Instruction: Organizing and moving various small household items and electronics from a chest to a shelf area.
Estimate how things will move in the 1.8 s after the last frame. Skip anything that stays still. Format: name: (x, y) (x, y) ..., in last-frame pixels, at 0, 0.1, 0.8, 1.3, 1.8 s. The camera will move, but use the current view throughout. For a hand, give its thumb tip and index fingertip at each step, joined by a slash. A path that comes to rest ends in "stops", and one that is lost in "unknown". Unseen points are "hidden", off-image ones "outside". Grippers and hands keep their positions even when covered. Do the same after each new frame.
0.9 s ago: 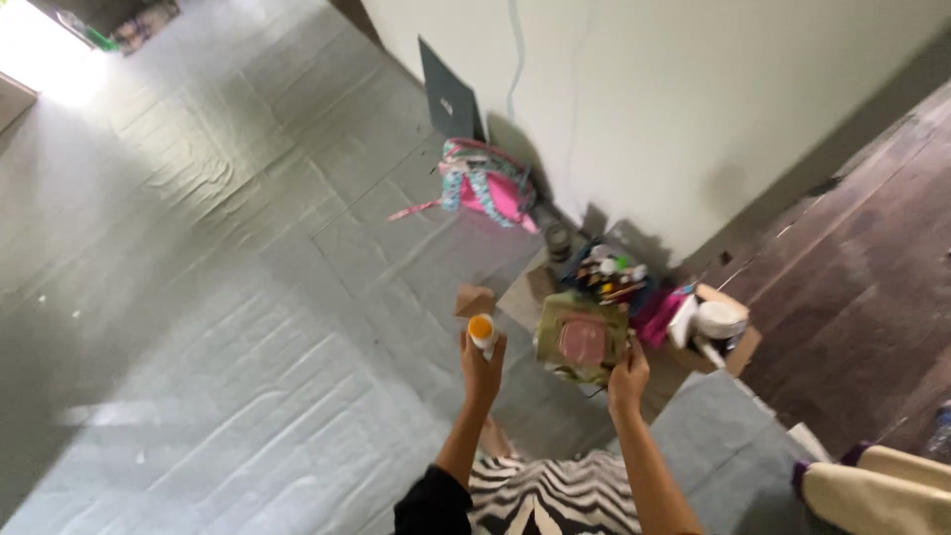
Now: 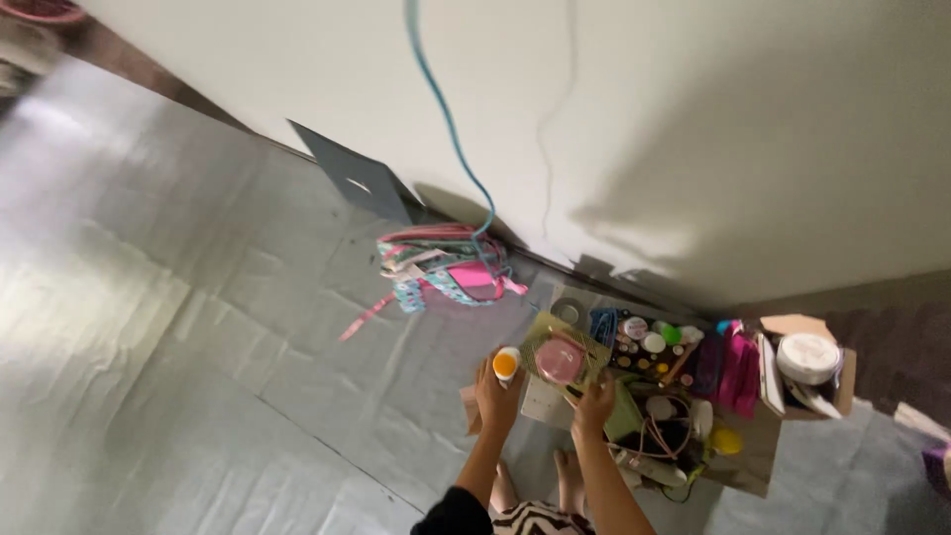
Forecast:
small white bottle with orange cap: (505, 364) (508, 357) (516, 334) (525, 325) (561, 362)
olive wet wipes pack with pink lid: (562, 358) (560, 347) (570, 311) (557, 308) (557, 308)
left hand: (522, 367)/(504, 346) (526, 361)/(509, 341) (529, 339)/(521, 317) (535, 331)/(530, 308) (552, 369)/(562, 343)
right hand: (594, 373)/(600, 362) (589, 371)/(599, 360) (570, 351)/(586, 350) (557, 357)/(567, 355) (550, 371)/(559, 347)

